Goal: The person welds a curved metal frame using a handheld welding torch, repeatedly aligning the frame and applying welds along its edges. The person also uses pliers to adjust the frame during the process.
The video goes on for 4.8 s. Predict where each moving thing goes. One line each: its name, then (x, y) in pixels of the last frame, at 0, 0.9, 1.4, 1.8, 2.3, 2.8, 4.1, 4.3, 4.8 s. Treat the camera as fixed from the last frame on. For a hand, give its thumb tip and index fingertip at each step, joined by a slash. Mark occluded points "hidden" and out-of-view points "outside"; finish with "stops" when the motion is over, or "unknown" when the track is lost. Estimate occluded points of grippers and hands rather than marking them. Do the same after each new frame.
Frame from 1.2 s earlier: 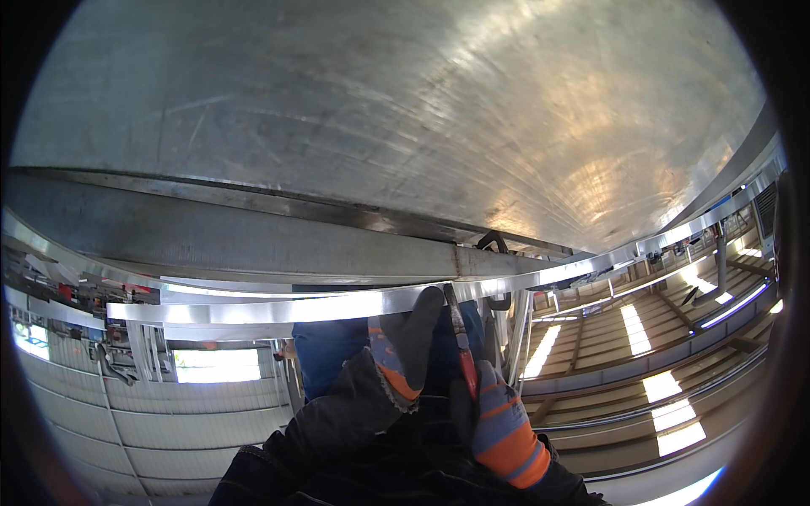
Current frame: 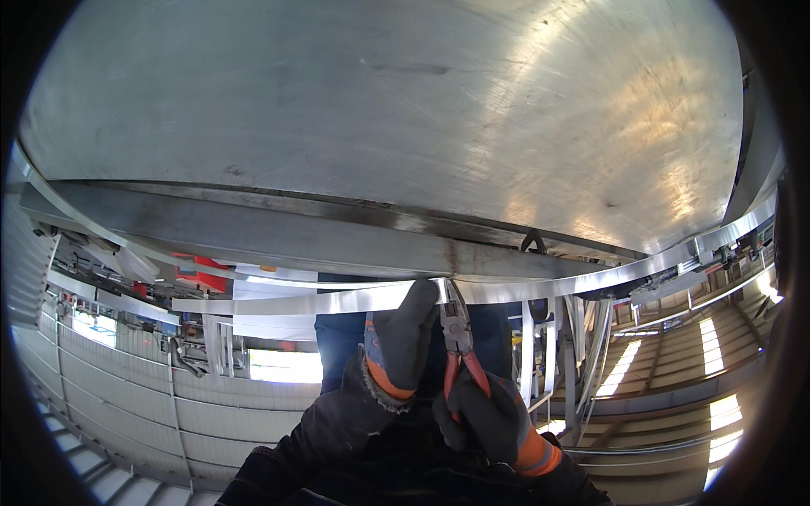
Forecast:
red-handled pliers: (458, 342) (477, 359) (487, 343) (471, 345) (471, 342) (464, 339) (483, 329) (478, 326) (439, 323)
flower-shaped curved metal frame: (443, 291) (432, 290) (425, 282) (434, 279) (447, 275) (450, 277) (452, 294) (445, 260) (440, 251)
left hand: (423, 296)/(431, 285) (425, 312)/(435, 302) (415, 308)/(415, 306) (383, 315)/(386, 289) (385, 297)/(415, 280) (388, 296)/(419, 277) (375, 277)/(416, 269) (381, 268)/(412, 257) (380, 264)/(406, 246)
right hand: (459, 389)/(448, 403) (473, 411)/(456, 402) (477, 390)/(458, 388) (458, 391)/(440, 386) (458, 383)/(438, 377) (450, 380)/(432, 374) (496, 354)/(486, 360) (484, 357)/(474, 362) (427, 348)/(416, 349)

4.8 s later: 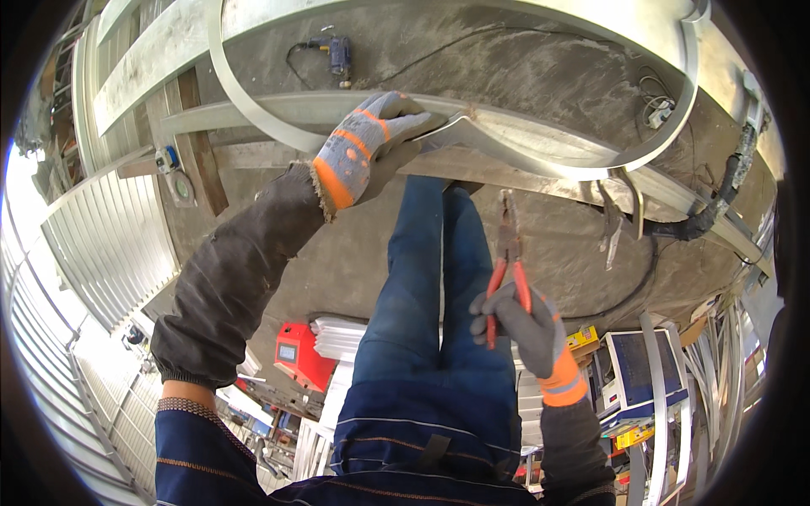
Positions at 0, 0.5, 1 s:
red-handled pliers: (509, 253) (477, 271) (491, 278)
right hand: (501, 301)/(487, 306) (461, 322)/(454, 304) (474, 321)/(474, 311)

